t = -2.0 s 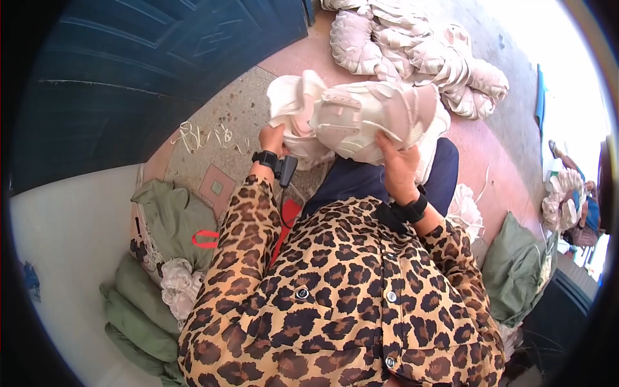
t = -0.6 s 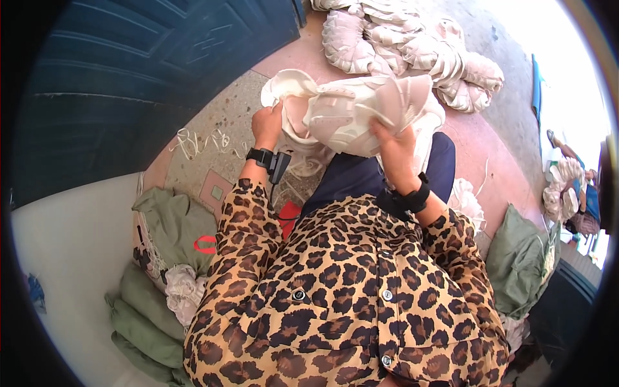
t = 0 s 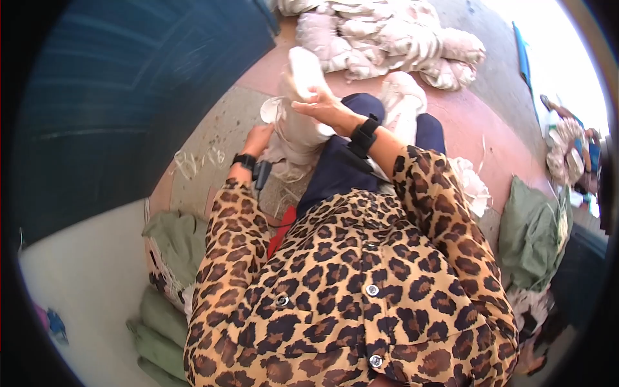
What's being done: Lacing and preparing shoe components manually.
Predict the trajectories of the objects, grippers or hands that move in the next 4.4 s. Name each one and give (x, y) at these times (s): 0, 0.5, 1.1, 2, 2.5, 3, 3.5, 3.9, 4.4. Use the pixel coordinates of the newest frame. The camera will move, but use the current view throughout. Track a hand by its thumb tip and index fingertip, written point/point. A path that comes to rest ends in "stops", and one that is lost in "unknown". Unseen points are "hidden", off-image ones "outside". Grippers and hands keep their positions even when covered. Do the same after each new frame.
stack of pink-white shoe uppers: (304, 92) (330, 90) stops
white shoelace: hidden (371, 154) (442, 141) (404, 167) (388, 117) (383, 115) (381, 112) (386, 106) (439, 122)
single pink-white shoe upper: (401, 108) (401, 108) (401, 108) (401, 108) (391, 131) (382, 133) (377, 131) (375, 124) (375, 124)
left hand: (275, 125)/(272, 134) (285, 115)/(286, 113) (400, 150)/(392, 154) (376, 110)/(374, 103) (382, 115)/(378, 113) (380, 114)/(375, 112) (377, 111)/(375, 104) (296, 29)/(291, 30) (101, 55)/(101, 61)
right hand: (296, 106)/(311, 93) (424, 179)/(426, 183) (478, 150)/(472, 149) (404, 125)/(396, 128) (393, 121)/(391, 121) (391, 124)/(390, 122) (389, 111)/(387, 103) (421, 138)/(423, 134) (560, 233)/(563, 222)

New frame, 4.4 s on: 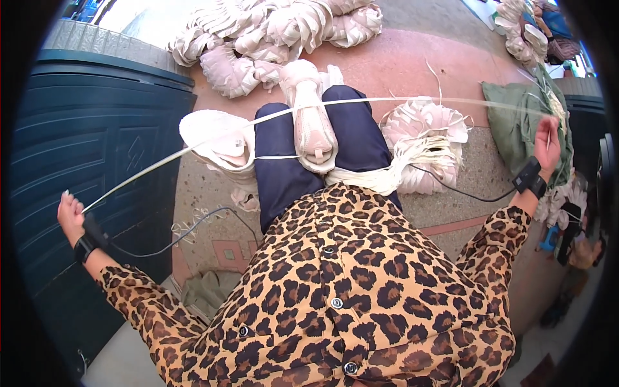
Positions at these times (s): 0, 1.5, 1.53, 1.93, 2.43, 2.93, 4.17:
left hand: (64, 190)/(66, 195) (300, 109)/(292, 114) (301, 113)/(292, 115) (303, 124)/(288, 119) (298, 123)/(286, 121) (299, 124)/(289, 123) (298, 121)/(298, 117)
right hand: (556, 122)/(554, 109) (334, 109)/(334, 112) (334, 108)/(334, 111) (328, 109)/(327, 107) (323, 110)/(323, 109) (319, 111)/(318, 108) (331, 117)/(330, 112)

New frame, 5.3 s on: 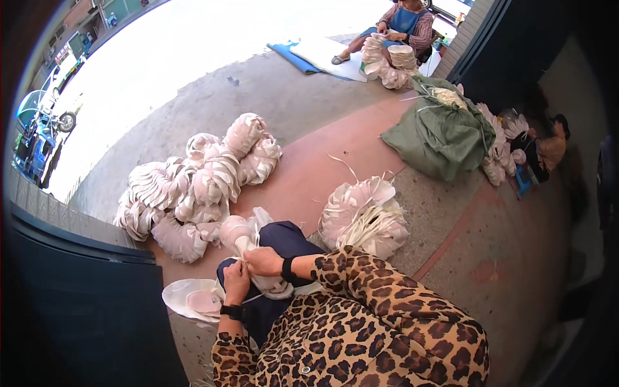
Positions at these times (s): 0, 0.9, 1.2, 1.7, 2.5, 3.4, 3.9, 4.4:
white shoelace: (241, 259) (239, 261) hidden hidden (257, 257) (255, 255) (257, 253) (286, 193)
single pink-white shoe upper: (253, 256) (251, 251) (250, 249) (252, 249) (263, 259) (263, 271) stops
left hand: (246, 267)/(246, 268) (244, 267)/(244, 266) (242, 267)/(243, 267) (243, 268)/(244, 266) (258, 264)/(258, 260) (250, 256)/(248, 252) (248, 258)/(245, 258) (244, 244)/(242, 236)
right hand: (248, 264)/(252, 260) (246, 265)/(248, 263) (245, 266)/(247, 263) (245, 265)/(248, 262) (266, 263)/(268, 259) (252, 246)/(249, 248) (244, 231)/(236, 233) (430, 59)/(424, 57)

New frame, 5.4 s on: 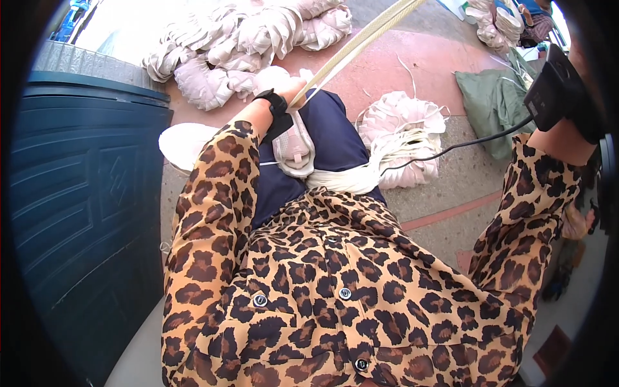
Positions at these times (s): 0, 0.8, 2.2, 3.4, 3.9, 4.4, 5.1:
white shoelace: (339, 60) (319, 69) (297, 126) (298, 142) (299, 103) (287, 114) (287, 114)
left hand: (299, 99)/(296, 95) (289, 97)/(291, 89) (287, 106)/(284, 107) (299, 103)/(289, 102) (272, 136)/(270, 134) (79, 136)/(78, 146) (269, 119)/(269, 118)
right hand: (564, 50)/(559, 44) outside (300, 142)/(302, 151) (291, 178)/(291, 178) unknown

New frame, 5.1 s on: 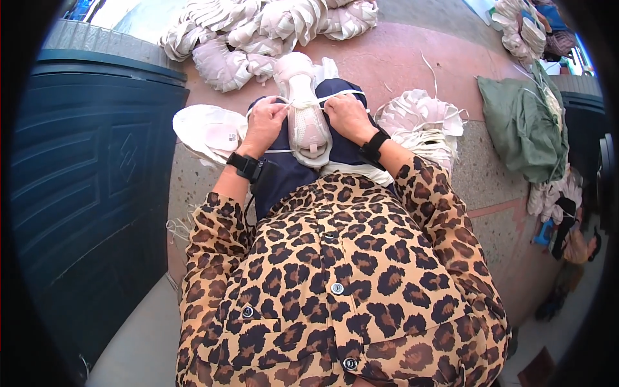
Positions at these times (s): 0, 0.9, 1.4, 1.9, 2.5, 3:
white shoelace: (306, 104) (301, 104) (303, 106) (306, 105) (306, 97) (366, 84)
left hand: (287, 107)/(287, 106) (289, 109)/(285, 113) (299, 121)/(286, 120) (296, 109)/(292, 106) (306, 85)/(301, 85) (300, 102)/(296, 97)
right hand: (330, 108)/(329, 110) (323, 108)/(322, 108) (316, 118)/(323, 112) (325, 115)/(327, 112) (316, 109)/(314, 105) unknown

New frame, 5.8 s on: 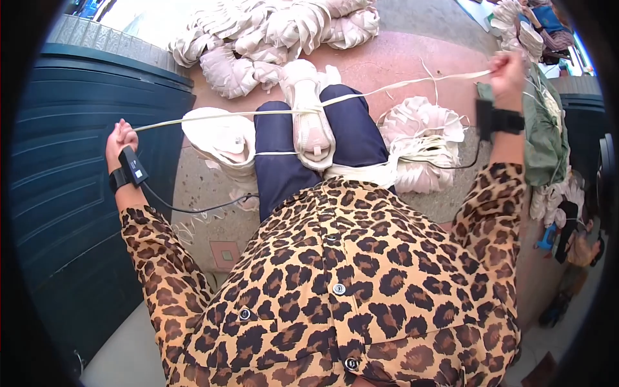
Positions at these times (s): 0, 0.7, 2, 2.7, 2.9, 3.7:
white shoelace: (309, 109) (309, 113) (312, 113) (314, 102) (353, 88) (314, 116)
left hand: (118, 117)/(121, 119) (289, 126)/(289, 128) (302, 117)/(298, 114) (316, 96)/(310, 91) (324, 105)/(320, 95) (289, 116)/(287, 104)
right hand: (505, 51)/(501, 57) (331, 119)/(332, 119) (332, 123)/(332, 121) (327, 109)/(323, 108) (447, 19)/(444, 14) (304, 123)/(305, 127)

